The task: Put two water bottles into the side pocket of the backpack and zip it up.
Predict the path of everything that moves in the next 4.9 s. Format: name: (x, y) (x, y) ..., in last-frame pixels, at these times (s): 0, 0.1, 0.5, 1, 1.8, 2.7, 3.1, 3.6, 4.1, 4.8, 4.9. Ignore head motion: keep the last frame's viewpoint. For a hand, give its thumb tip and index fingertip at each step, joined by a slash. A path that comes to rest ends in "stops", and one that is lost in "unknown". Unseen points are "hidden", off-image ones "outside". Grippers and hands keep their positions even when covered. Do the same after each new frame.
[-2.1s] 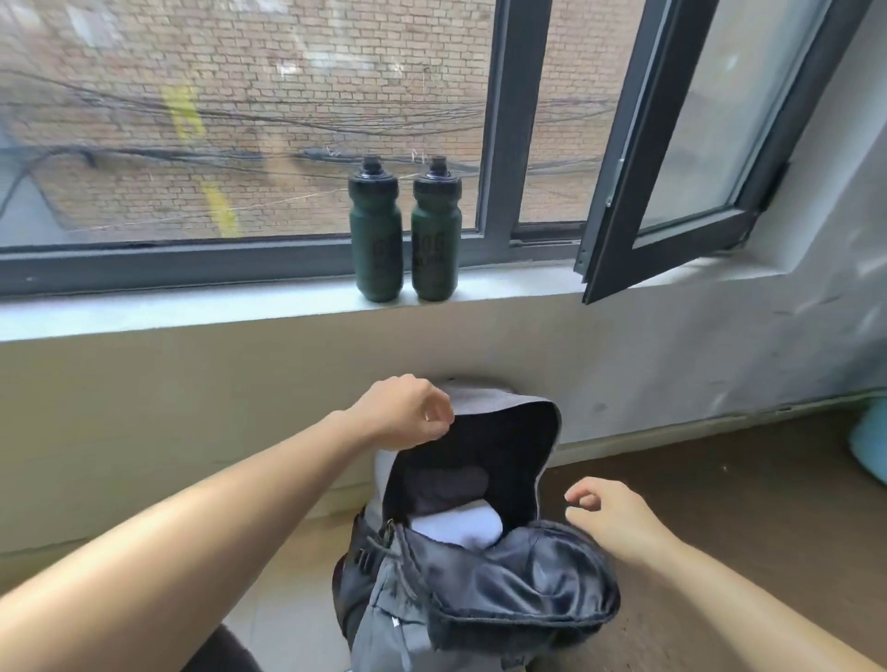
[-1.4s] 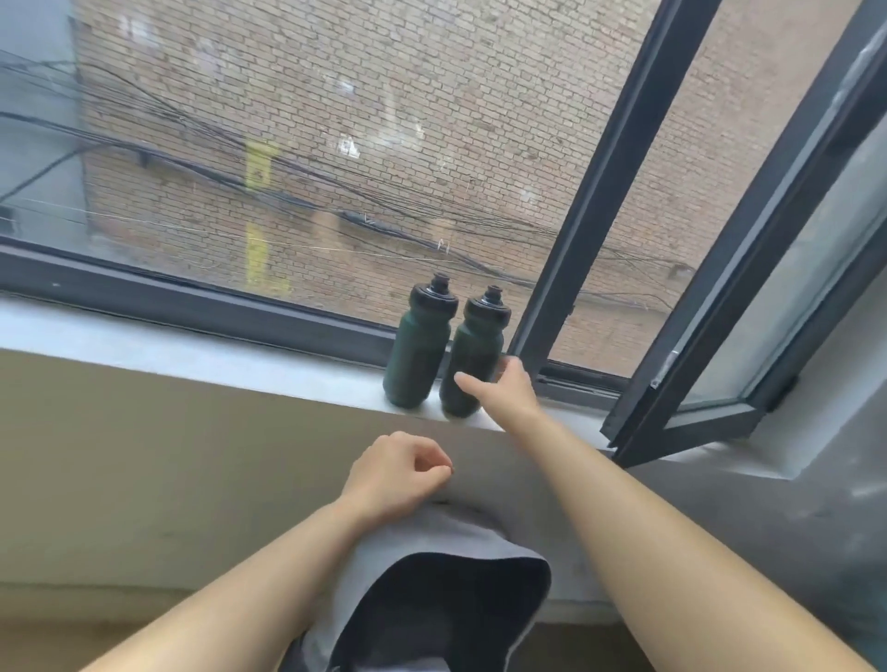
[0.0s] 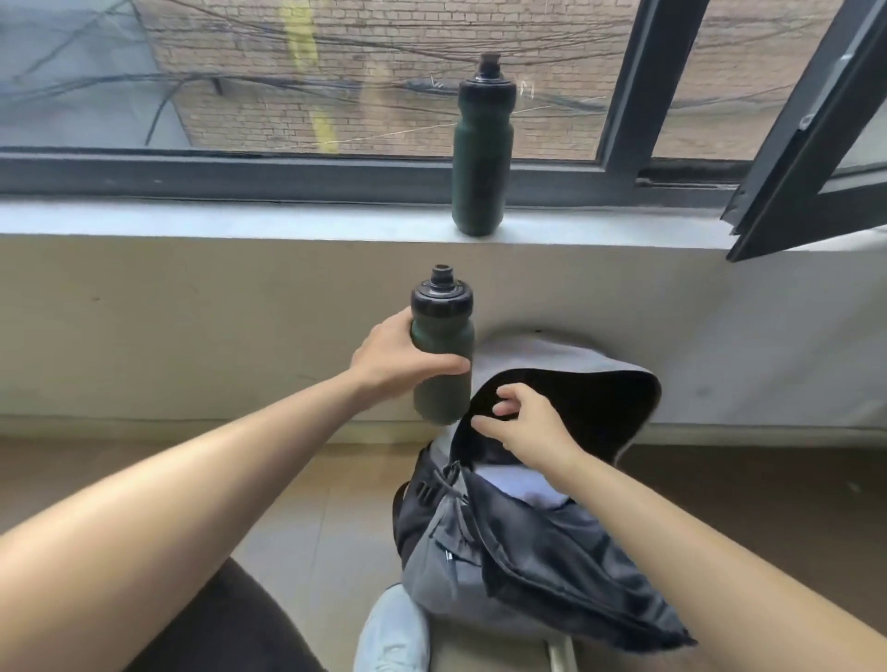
gray backpack: (527, 499) (527, 499) (534, 487) (541, 495) (532, 484) (541, 487) (540, 482) (538, 479) (530, 485) (553, 512) (548, 515)
green water bottle: (442, 349) (413, 351) (417, 377) (445, 413) (466, 410) (473, 408) (463, 420) (455, 428) stops
left hand: (469, 361)/(450, 330) (441, 357)/(419, 329) (439, 388)/(420, 358) (459, 435)/(448, 400) (464, 437)/(459, 392) (416, 470)/(418, 469) (413, 466)/(408, 471) (406, 461)/(402, 467) (407, 468)/(406, 466) (426, 459)/(419, 452) (434, 472)/(414, 450)
right hand: (469, 421)/(496, 390) (461, 423)/(489, 407) (468, 435)/(481, 440) (500, 448)/(496, 456) (450, 408)/(475, 390) (465, 402)/(502, 373) (454, 406)/(489, 379) (441, 404)/(480, 399) (498, 395)/(516, 424) (487, 400)/(486, 423) (490, 411)/(491, 446)

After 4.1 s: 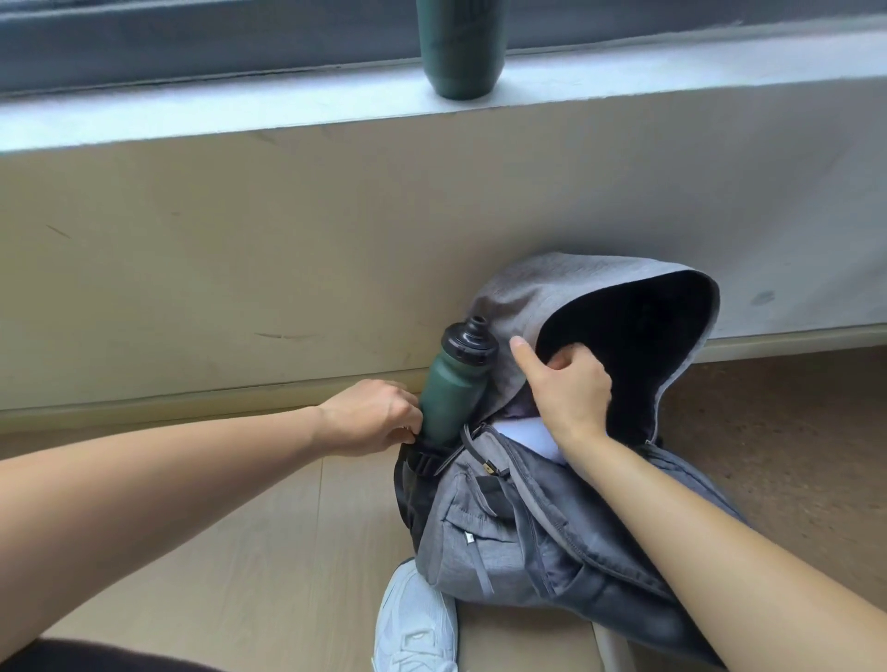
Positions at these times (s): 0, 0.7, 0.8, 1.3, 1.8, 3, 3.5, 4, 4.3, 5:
gray backpack: (568, 450) (613, 500) (606, 503) (611, 507) (604, 515) (608, 493) (588, 484) (590, 487) (589, 489) (588, 475)
green water bottle: (455, 388) (455, 388) (455, 388) (474, 403) (469, 437) (494, 452) (493, 461) (492, 490) (492, 489) (485, 459)
left hand: (408, 435)/(405, 433) (430, 428)/(420, 416) (442, 446)/(414, 414) (498, 398)/(489, 332) (479, 433)/(463, 395) (446, 444)/(480, 439) (456, 452)/(468, 442) (456, 467)/(445, 465) (449, 466)/(438, 467) (428, 477)/(426, 489)
right hand: (516, 337)/(541, 370) (506, 354)/(508, 388) (511, 368)/(518, 417) (554, 368)/(530, 434) (566, 362)/(534, 433) (545, 470)/(576, 542) (483, 456)/(530, 430) (483, 504)/(536, 475) (485, 505)/(538, 479) (471, 459)/(508, 414)

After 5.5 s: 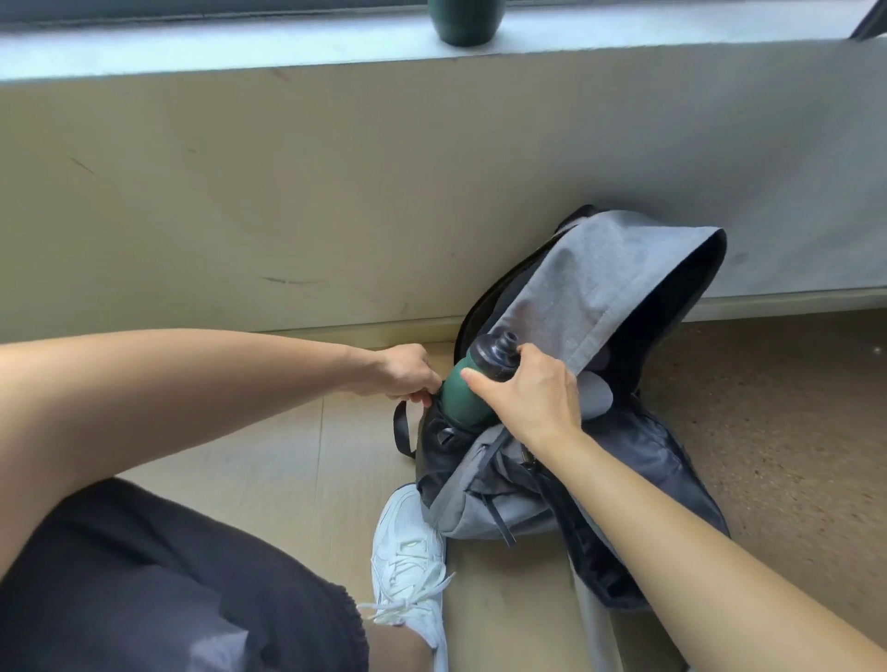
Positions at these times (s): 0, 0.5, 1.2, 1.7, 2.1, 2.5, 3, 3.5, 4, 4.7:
gray backpack: (568, 395) (560, 395) (551, 402) (537, 403) (548, 414) (552, 423) (502, 314) (528, 325) (532, 276) (548, 338)
green water bottle: (477, 385) (471, 384) (451, 395) (449, 396) (458, 397) (458, 397) (458, 397) (458, 397) (458, 397) hidden
green water bottle: (466, 21) (466, 21) (466, 21) (466, 21) (466, 21) (466, 21) (466, 21) (466, 21) outside (877, 227)
left hand: (431, 392)/(424, 404) (434, 390)/(424, 397) (464, 412)/(452, 373) (458, 414)/(448, 371) (588, 300)/(577, 219) (578, 229)/(591, 227) (400, 122)/(444, 111) (487, 182)/(513, 172) (477, 183)/(496, 180) (672, 309)/(681, 300)
right hand: (464, 368)/(508, 367) (536, 342)/(563, 361) (513, 313)/(521, 331) (514, 319)/(511, 335) (622, 360)/(636, 373) (647, 465)/(662, 480) (594, 291)/(582, 306) (604, 189)/(613, 213) outside (782, 221)/(828, 195)

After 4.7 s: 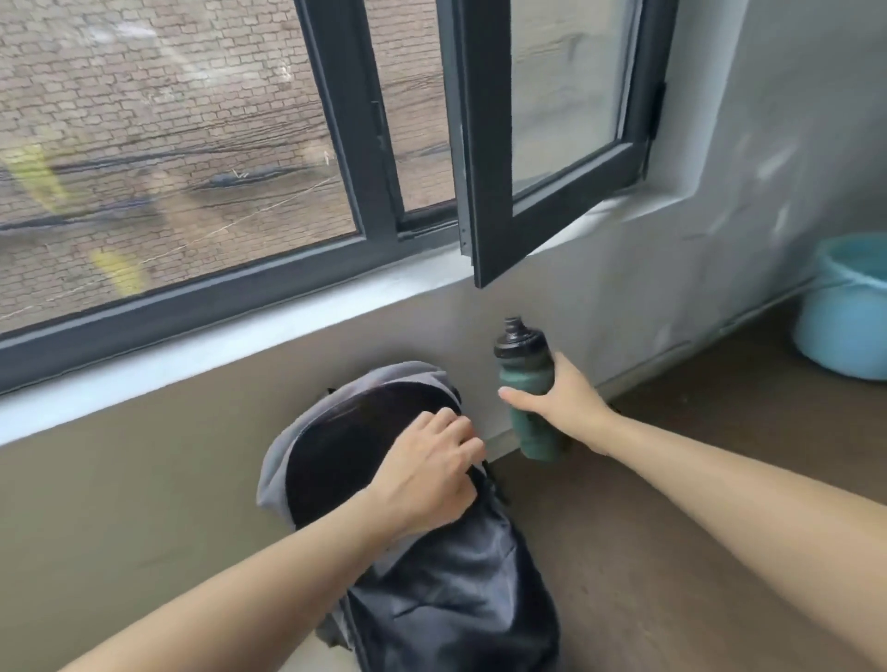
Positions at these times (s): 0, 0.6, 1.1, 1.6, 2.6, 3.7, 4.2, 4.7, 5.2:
gray backpack: (409, 520) (399, 512) (399, 512) (393, 507) (396, 517) (364, 569) (375, 561) stops
green water bottle: (529, 394) (530, 420) (463, 429) (457, 410) (482, 438) (472, 494) (488, 490) (488, 487) (507, 480)
left hand: (459, 477)/(468, 464) (508, 430)/(492, 408) (485, 426)/(468, 414) (473, 398)/(452, 386) (497, 430)/(479, 418) (470, 503)/(445, 481) (505, 496)/(472, 471) (444, 540)/(436, 532) (442, 489)/(431, 510)
right hand: (497, 393)/(522, 363) (514, 413)/(535, 394) (491, 440)/(495, 441) (473, 469)/(484, 468) (492, 462)/(498, 474) (481, 496)/(502, 507) (496, 519)/(497, 522) (470, 513)/(461, 469) (479, 477)/(502, 460)

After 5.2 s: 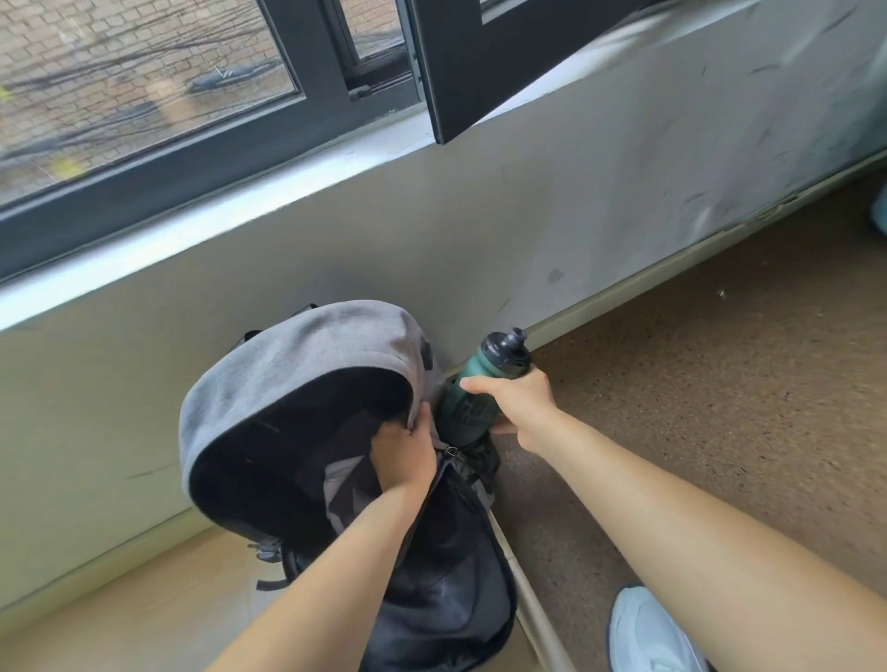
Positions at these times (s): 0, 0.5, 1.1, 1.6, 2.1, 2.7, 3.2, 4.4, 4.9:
gray backpack: (353, 471) (340, 474) (338, 478) (350, 493) (360, 527) (293, 504) (294, 474) (334, 443) (318, 441)
green water bottle: (482, 388) (454, 407) (455, 433) (463, 439) (456, 422) stops
left hand: (422, 400)/(414, 422) (406, 399)/(412, 430) (417, 398)/(419, 428) (421, 408)/(423, 414) (394, 474)/(396, 450) (318, 609)/(306, 482) (268, 358)/(263, 366) (282, 561)/(262, 559) (276, 511)/(245, 502)
right hand: (461, 386)/(493, 367) (428, 427)/(445, 392) (459, 461)/(448, 401) (468, 457)/(495, 421) (455, 626)/(453, 595) (430, 398)/(407, 417) (474, 393)/(467, 398) (461, 438)/(471, 437) (440, 387)/(463, 404)

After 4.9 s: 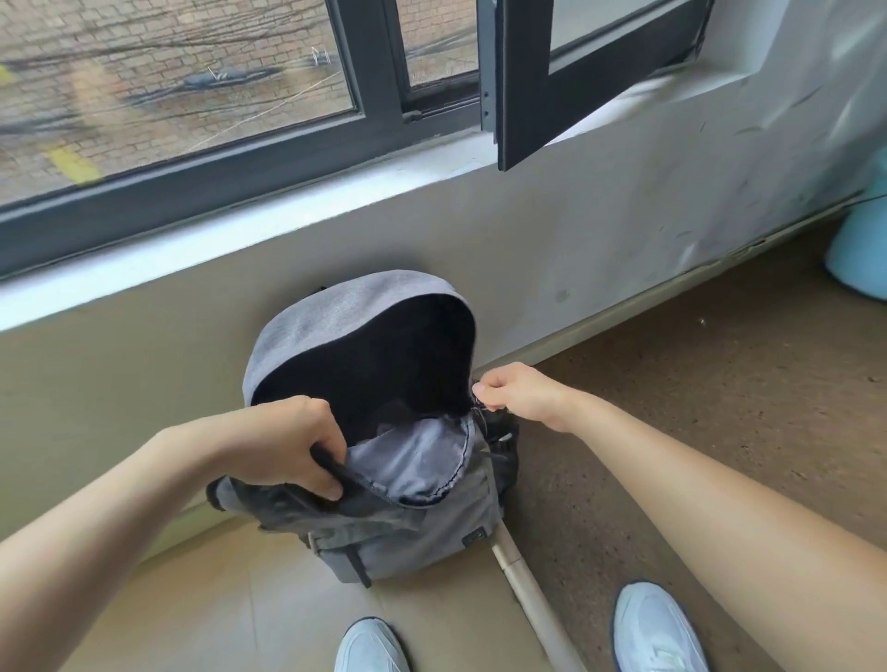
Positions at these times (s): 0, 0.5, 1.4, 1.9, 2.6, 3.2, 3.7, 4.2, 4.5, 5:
gray backpack: (377, 430) (375, 434) (365, 449) (369, 443) (369, 442) (371, 442) (375, 439) (383, 435) (395, 426) (394, 426)
left hand: (336, 494)/(311, 484) (350, 334)/(324, 360) (433, 290)/(430, 314) (400, 287)/(396, 318) (259, 338)/(224, 377) (220, 404)/(179, 436) (270, 443)/(249, 465) (273, 459)/(243, 478) (284, 516)/(265, 532) (286, 493)/(258, 494)
right hand: (475, 388)/(501, 404) (459, 293)/(480, 320) (471, 336)/(467, 326) (455, 332)/(456, 335) (380, 325)/(369, 294) (321, 316)/(332, 315) (255, 362)/(251, 335) (256, 371)/(270, 380) (277, 370)/(284, 377) (290, 358)/(282, 350)

